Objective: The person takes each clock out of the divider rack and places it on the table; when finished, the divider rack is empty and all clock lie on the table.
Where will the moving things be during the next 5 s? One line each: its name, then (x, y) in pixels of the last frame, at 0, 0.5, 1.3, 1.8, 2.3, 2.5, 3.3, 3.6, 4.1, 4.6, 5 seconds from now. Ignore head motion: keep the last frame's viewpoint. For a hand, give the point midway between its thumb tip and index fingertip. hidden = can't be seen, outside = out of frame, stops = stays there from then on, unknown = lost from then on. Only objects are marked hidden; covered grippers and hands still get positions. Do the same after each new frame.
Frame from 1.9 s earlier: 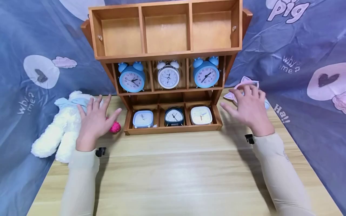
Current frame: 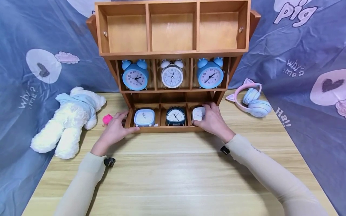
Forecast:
white square alarm clock: (202, 116) (201, 116) (200, 115) (200, 114) (201, 112) (202, 111) (209, 110) (213, 110) (222, 110) (232, 110) (236, 110)
right hand: (202, 113) (201, 113) (201, 114) (201, 113) (203, 111) (204, 109) (212, 108) (217, 109) (225, 108) (236, 108) (240, 107)

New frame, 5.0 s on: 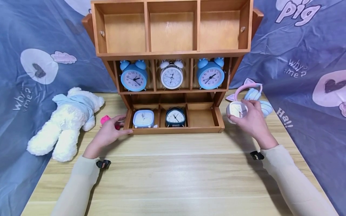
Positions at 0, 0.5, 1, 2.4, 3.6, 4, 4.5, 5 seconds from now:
white square alarm clock: (237, 111) (235, 116) (232, 119) (234, 120) stops
right hand: (241, 108) (238, 113) (236, 117) (239, 112) (202, 116) (188, 115) (177, 115) (173, 116)

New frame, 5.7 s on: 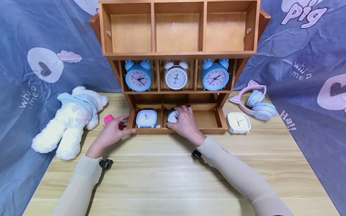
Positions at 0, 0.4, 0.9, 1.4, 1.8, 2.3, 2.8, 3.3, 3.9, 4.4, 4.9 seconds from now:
dark green twin-bell alarm clock: (176, 118) (176, 117) (177, 115) (177, 114) (179, 114) (182, 114) (188, 114) (194, 114) (204, 114) (217, 113) (231, 115)
right hand: (173, 117) (174, 116) (174, 115) (175, 114) (177, 114) (180, 113) (187, 115) (193, 114) (203, 112) (218, 112) (231, 113)

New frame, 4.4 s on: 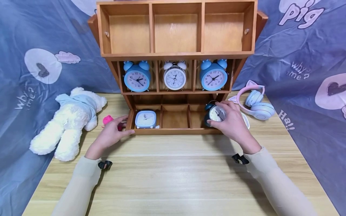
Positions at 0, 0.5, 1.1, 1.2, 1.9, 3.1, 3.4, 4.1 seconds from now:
dark green twin-bell alarm clock: (216, 113) (230, 115) (248, 116) (251, 116) (263, 122) (266, 124) (263, 126) (262, 127)
right hand: (216, 112) (230, 113) (250, 113) (253, 113) (267, 118) (268, 124) (265, 125) (265, 123)

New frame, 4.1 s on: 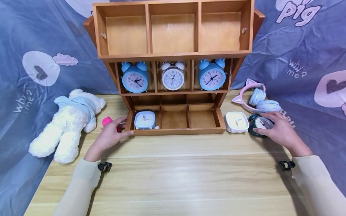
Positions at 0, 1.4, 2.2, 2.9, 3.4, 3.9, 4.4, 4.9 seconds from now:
right hand: (264, 122) (265, 117) (253, 117) (229, 122) (206, 120) (180, 123) (161, 121) (149, 120)

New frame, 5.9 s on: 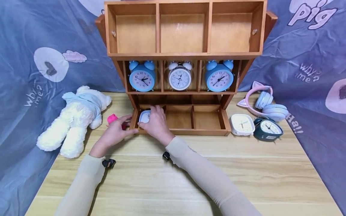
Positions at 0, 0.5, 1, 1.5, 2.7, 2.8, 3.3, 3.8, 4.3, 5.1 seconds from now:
light blue square alarm clock: (149, 119) (149, 119) (149, 119) (149, 119) (147, 114) (147, 114) (147, 114) (146, 120) (143, 129) (144, 143)
right hand: (147, 115) (146, 116) (146, 117) (145, 117) (143, 114) (144, 113) (144, 114) (142, 121) (139, 130) (140, 145)

